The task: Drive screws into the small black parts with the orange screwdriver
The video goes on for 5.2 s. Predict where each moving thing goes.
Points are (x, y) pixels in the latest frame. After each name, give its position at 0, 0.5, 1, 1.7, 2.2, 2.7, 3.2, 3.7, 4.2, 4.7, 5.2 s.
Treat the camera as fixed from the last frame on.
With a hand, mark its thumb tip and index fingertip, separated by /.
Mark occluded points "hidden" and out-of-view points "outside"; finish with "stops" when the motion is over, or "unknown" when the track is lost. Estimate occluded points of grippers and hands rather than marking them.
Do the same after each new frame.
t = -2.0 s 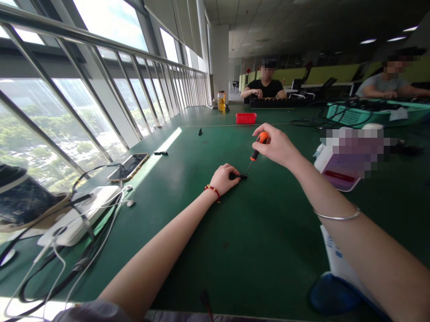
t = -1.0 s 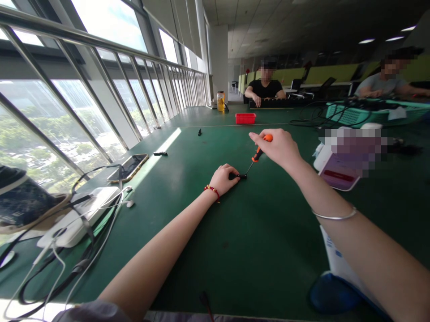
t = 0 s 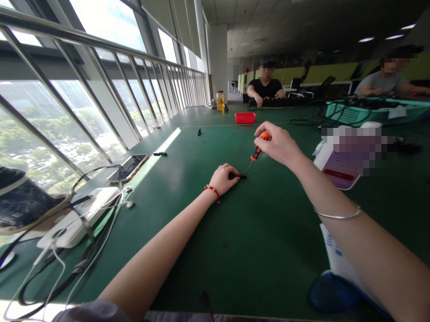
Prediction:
orange and black screwdriver: (256, 154) (256, 156) (255, 155) (256, 156) (254, 156) (252, 155) (252, 155) (249, 158) (249, 158) (245, 154) (245, 154)
right hand: (254, 140)/(256, 142) (249, 141)/(254, 145) (250, 138)/(255, 147) (248, 141)/(256, 147) (249, 142)/(254, 144) (246, 148)/(249, 141) (250, 143)/(254, 151) (248, 146)/(251, 153) (246, 147)/(250, 154) (243, 149)/(247, 139) (242, 148)/(246, 137)

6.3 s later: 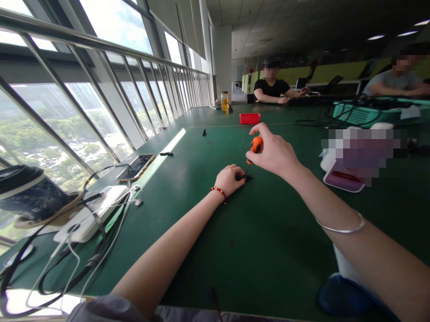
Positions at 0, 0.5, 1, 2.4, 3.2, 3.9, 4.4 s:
orange and black screwdriver: (251, 157) (252, 156) (251, 158) (257, 160) (261, 168) stops
right hand: (248, 151)/(250, 139) (250, 149)/(252, 140) (250, 149)/(249, 145) (255, 147)/(260, 152) (260, 163)/(265, 156) (256, 167)/(261, 161) (255, 166)/(264, 154)

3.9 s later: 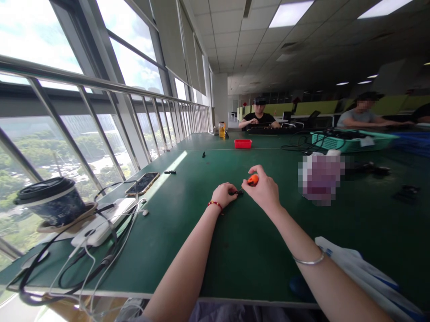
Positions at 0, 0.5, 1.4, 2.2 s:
right hand: (245, 181)/(250, 176) (245, 180)/(251, 171) (257, 175)/(258, 182) (254, 176)/(258, 171)

